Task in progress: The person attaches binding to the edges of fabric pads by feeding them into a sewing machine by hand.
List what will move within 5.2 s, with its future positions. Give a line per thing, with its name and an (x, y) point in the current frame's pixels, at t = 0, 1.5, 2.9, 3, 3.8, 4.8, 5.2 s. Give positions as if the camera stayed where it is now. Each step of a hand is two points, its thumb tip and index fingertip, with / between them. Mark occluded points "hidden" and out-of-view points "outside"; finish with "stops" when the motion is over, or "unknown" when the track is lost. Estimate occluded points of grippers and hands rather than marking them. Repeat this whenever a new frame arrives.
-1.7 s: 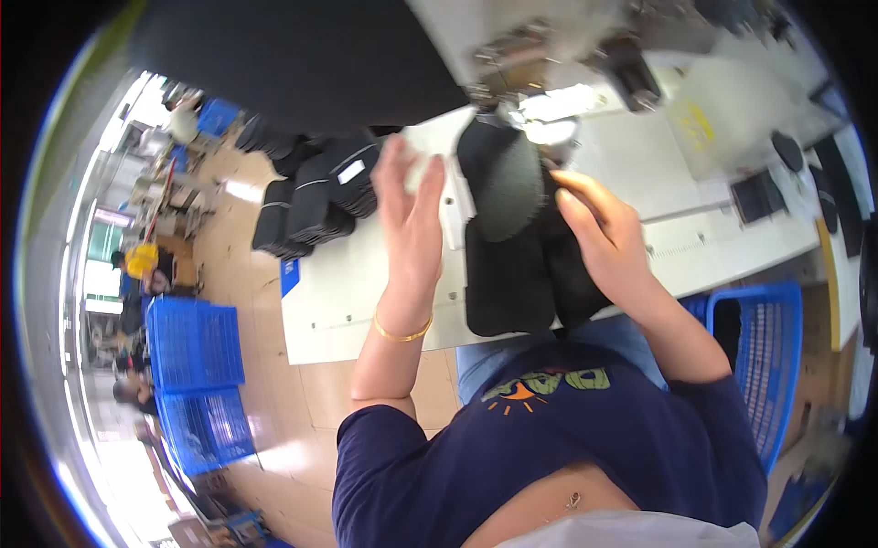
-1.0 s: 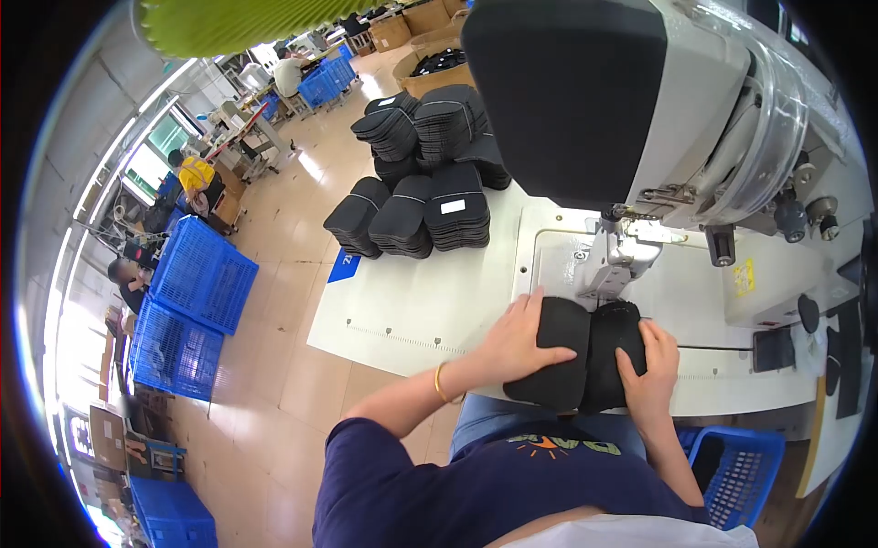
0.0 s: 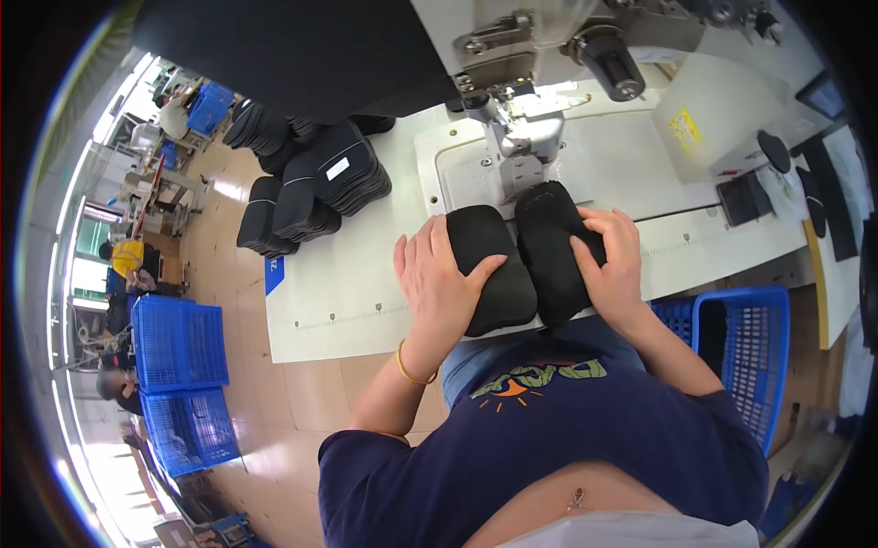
black fabric pad: (491, 269) (467, 214) (492, 147) (488, 144) (477, 136) (460, 118) (456, 114)
left hand: (495, 257)/(443, 219) (440, 197)/(429, 170) (466, 185)/(485, 153) (470, 176)/(497, 149) (484, 191)/(509, 158) (473, 170)/(497, 133) (484, 168)/(495, 131)
right hand: (578, 240)/(587, 225) (545, 227)/(546, 216) (523, 169)/(503, 166) (526, 177)/(509, 170) (502, 204)/(480, 174) (483, 191)/(465, 150) (491, 186)/(471, 145)

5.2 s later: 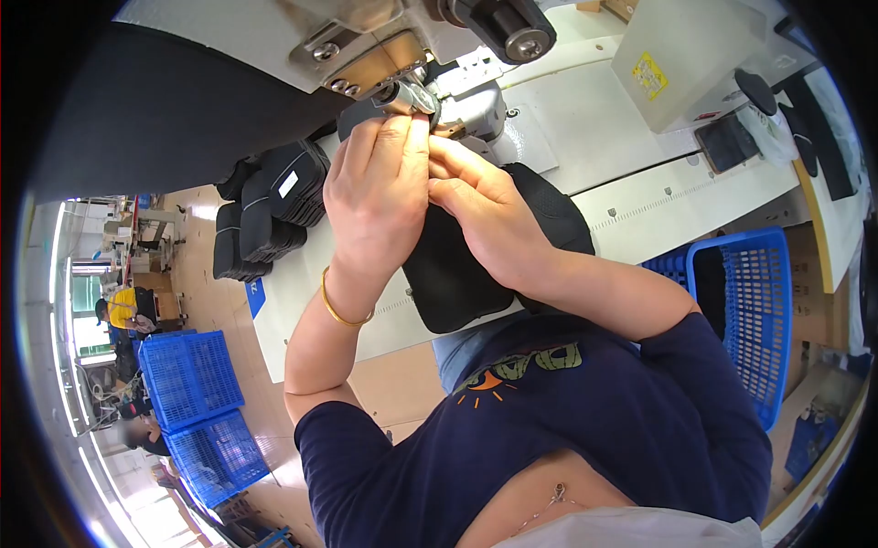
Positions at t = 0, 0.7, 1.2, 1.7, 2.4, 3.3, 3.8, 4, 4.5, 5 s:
black fabric pad: (365, 115) (431, 136) (422, 175) (428, 172) (366, 169) (411, 142) (398, 132) (393, 126) (401, 131) (389, 135)
left hand: (417, 163)/(418, 120) (414, 147)/(423, 125) (404, 153)/(412, 125) (411, 179)/(425, 142) (433, 181)/(446, 135) (447, 193)/(459, 147) (436, 175)/(455, 134) (435, 171)/(445, 133) (437, 168)/(449, 144) (433, 189)/(443, 147)
right hand: (425, 183)/(398, 140) (436, 181)/(415, 158) (437, 189)/(413, 192) (432, 189)/(408, 189) (450, 186)/(434, 190) (479, 172)/(451, 169) (474, 157)/(443, 164) (465, 151)/(438, 159) (459, 163)/(436, 171) (462, 168)/(429, 162)

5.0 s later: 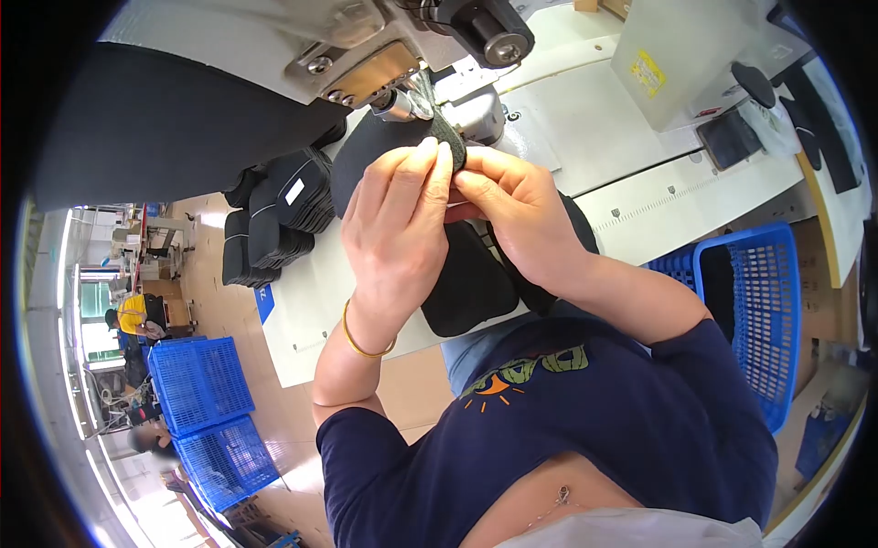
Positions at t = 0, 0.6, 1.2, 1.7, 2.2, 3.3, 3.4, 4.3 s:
black fabric pad: (390, 141) (375, 127) (367, 122) (382, 122) (387, 122) (402, 159) (400, 150) (386, 156)
left hand: (434, 193)/(442, 152) (414, 179)/(427, 139) (411, 169)/(422, 130) (423, 165)/(423, 125) (424, 143)/(430, 134) (447, 219)/(451, 174) (445, 206)/(446, 161) (426, 202)/(414, 162)
right hand: (461, 172)/(429, 167) (434, 183)/(408, 144) (429, 189)/(405, 145) (439, 186)/(413, 147) (461, 174)/(430, 156) (463, 202)/(441, 186) (462, 193)/(442, 183) (451, 178)/(426, 174)

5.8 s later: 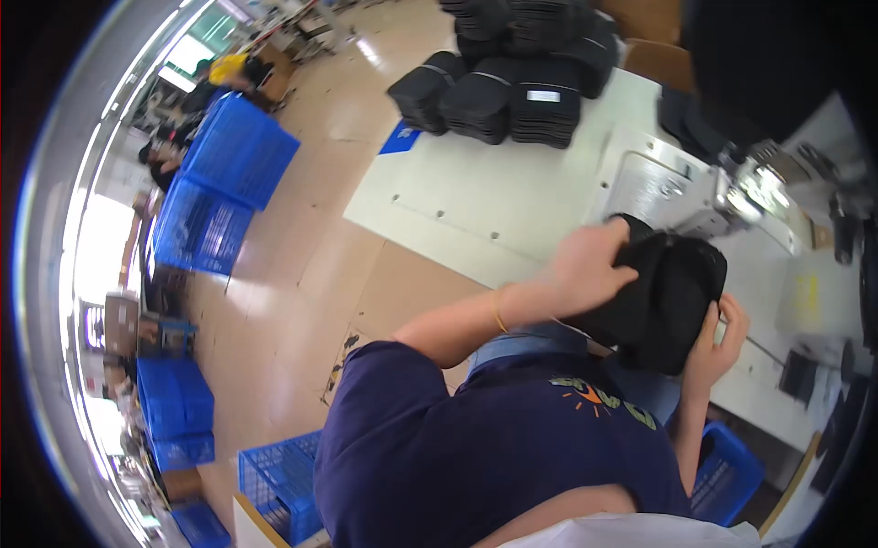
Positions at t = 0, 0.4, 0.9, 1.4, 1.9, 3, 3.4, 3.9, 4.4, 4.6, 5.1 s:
black fabric pad: (617, 284) (649, 278) (626, 232) (631, 206) (651, 187) (659, 176) (680, 170) (680, 165) (680, 155) (679, 148) (674, 133)
left hand: (628, 276)/(620, 233) (687, 275)/(696, 257) (659, 217)/(666, 198) (673, 197)/(674, 174) (690, 164)/(686, 145) (689, 141)/(676, 134) (688, 215)/(722, 209) (696, 222)/(725, 218) (694, 212)/(722, 205) (695, 209)/(723, 198) (700, 208)/(727, 190)
right hand: (715, 305)/(723, 297) (727, 291)/(732, 278) (707, 306)/(708, 300) (699, 290)/(705, 265) (718, 255)/(712, 250) (731, 225)/(714, 223) (718, 245)/(712, 229) (696, 260)/(713, 209) (696, 248)/(713, 197) (695, 240)/(710, 190) (699, 237)/(714, 186)

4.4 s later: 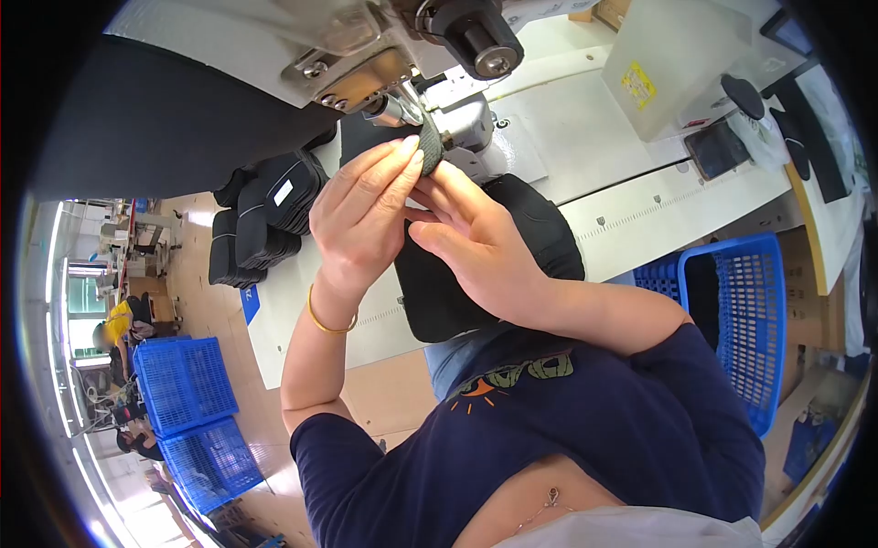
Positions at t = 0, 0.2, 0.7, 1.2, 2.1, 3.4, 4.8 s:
black fabric pad: (381, 137) (374, 134) (354, 131) (419, 140) (421, 176) (393, 157) (376, 128)
left hand: (407, 186)/(416, 155) (407, 183)/(412, 147) (409, 177)/(410, 135) (407, 156)/(411, 139) (415, 180)/(416, 151) (439, 203)/(444, 160) (397, 167)/(414, 134)
right hand: (416, 229)/(397, 163) (408, 224)/(392, 158) (408, 218)/(396, 148) (429, 195)/(412, 158) (436, 199)/(415, 212) (465, 188)/(434, 186) (423, 198)/(396, 154)

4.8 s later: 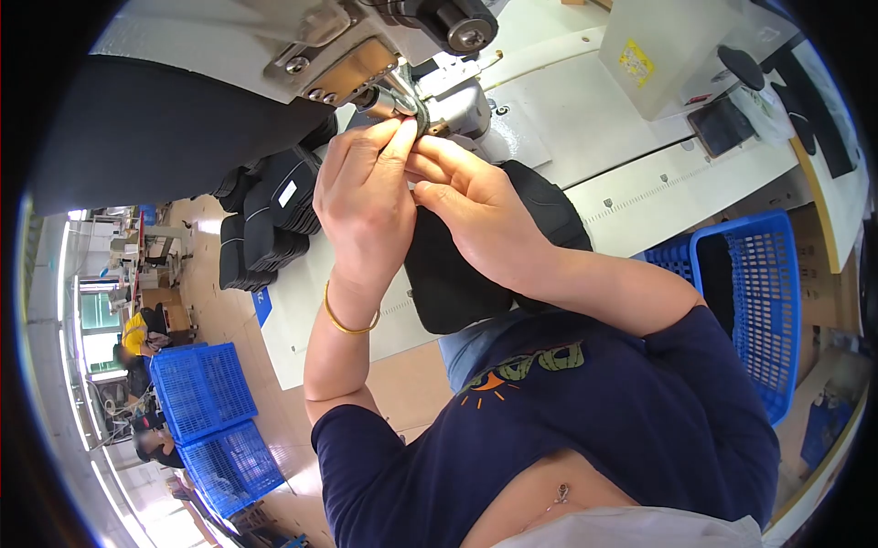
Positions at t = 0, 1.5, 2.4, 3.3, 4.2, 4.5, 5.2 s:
black fabric pad: (370, 121) (379, 120) (395, 160) (373, 133) hidden hidden hidden
left hand: (395, 158)/(409, 123) (393, 152)/(400, 122) (395, 217)/(399, 168) (427, 177)/(425, 146) (333, 100)/(323, 90) (240, 339)/(315, 343) outside/(695, 533)
right hand: (422, 187)/(393, 145) (426, 180)/(403, 149) (435, 201)/(412, 187) (435, 164)/(411, 162) (460, 218)/(433, 212) (419, 308)/(415, 320) (358, 419)/(381, 416)

